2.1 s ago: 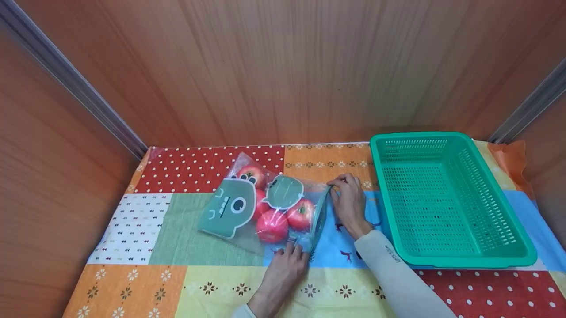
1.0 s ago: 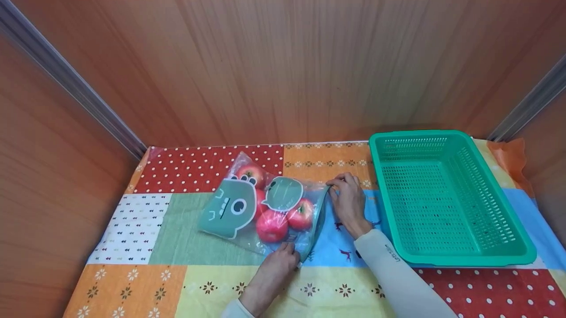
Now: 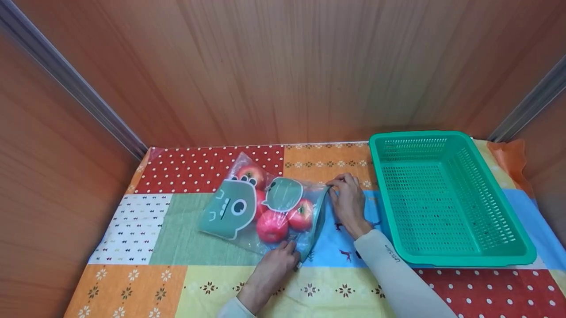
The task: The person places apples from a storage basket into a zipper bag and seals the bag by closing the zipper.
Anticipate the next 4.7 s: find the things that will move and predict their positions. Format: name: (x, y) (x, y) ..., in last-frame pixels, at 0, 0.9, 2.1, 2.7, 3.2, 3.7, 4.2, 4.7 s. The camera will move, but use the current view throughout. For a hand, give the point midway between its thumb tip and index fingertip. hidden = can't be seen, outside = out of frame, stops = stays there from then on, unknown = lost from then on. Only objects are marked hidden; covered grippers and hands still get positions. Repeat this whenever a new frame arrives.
left hand: (288, 259) (280, 255) (284, 256) (290, 263) (293, 263) (283, 249) (269, 237) (259, 231)

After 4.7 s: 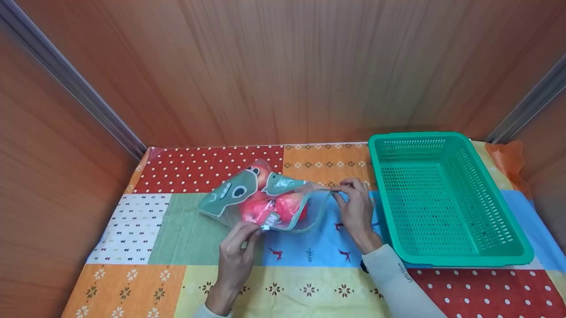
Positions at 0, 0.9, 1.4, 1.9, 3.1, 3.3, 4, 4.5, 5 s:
clear zipper bag of apples with green cartoon print: (263, 198) (269, 196) (274, 197) (280, 199) (283, 200) (286, 201) (299, 205) (311, 205) (324, 205)
left hand: (259, 230) (239, 217) (239, 210) (235, 205) (225, 193) (225, 190) (230, 183) (235, 178) (247, 175)
right hand: (328, 192) (331, 192) (338, 191) (343, 188) (354, 182) (358, 180) (375, 171) (391, 167) (406, 163)

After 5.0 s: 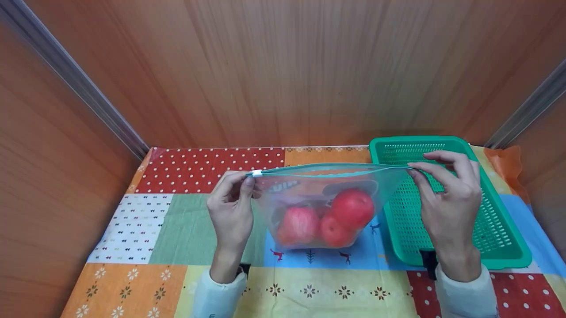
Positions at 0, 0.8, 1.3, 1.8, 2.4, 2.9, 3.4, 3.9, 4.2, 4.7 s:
clear zipper bag of apples with green cartoon print: (325, 207) (326, 212) (312, 221) (345, 228) (348, 228) (310, 224) (319, 223) stops
left hand: (250, 176) (257, 179) (262, 183) (267, 185) (265, 185) (260, 185) (257, 185) (250, 185) (248, 185) (243, 185)
right hand: (407, 166) (393, 172) (310, 204) (268, 184) (272, 182) (294, 183) (311, 184) (325, 185) (334, 186) (353, 186)

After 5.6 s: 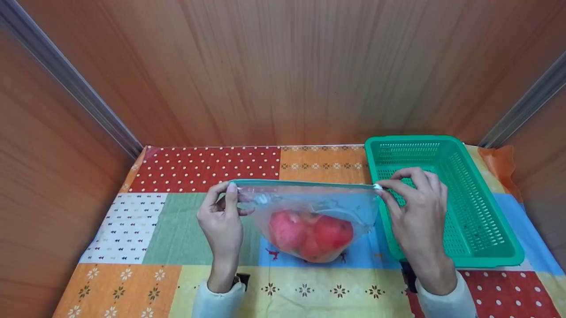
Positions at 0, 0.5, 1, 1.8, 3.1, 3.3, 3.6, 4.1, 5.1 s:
clear zipper bag of apples with green cartoon print: (310, 221) (309, 226) (306, 241) (316, 263) (303, 267) (301, 268) (298, 269) (292, 267) (293, 255)
left hand: (231, 186) (235, 193) (240, 226) (257, 228) (264, 220) (264, 220) (263, 220) (259, 215) (253, 197)
right hand: (373, 186) (373, 203) (362, 243) (352, 257) (327, 223) (325, 224) (323, 223) (331, 239) (336, 197)

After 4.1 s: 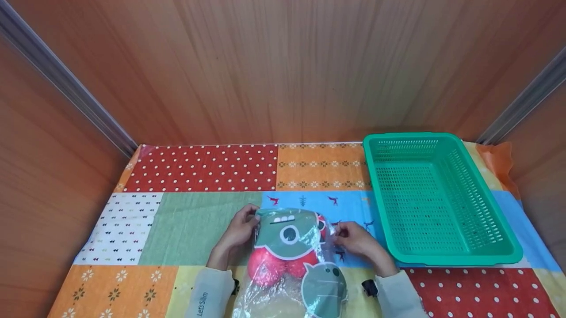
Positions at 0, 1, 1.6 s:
clear zipper bag of apples with green cartoon print: (291, 267) (291, 254) hidden
left hand: (257, 214) (251, 195) unknown
right hand: (330, 238) (335, 195) unknown

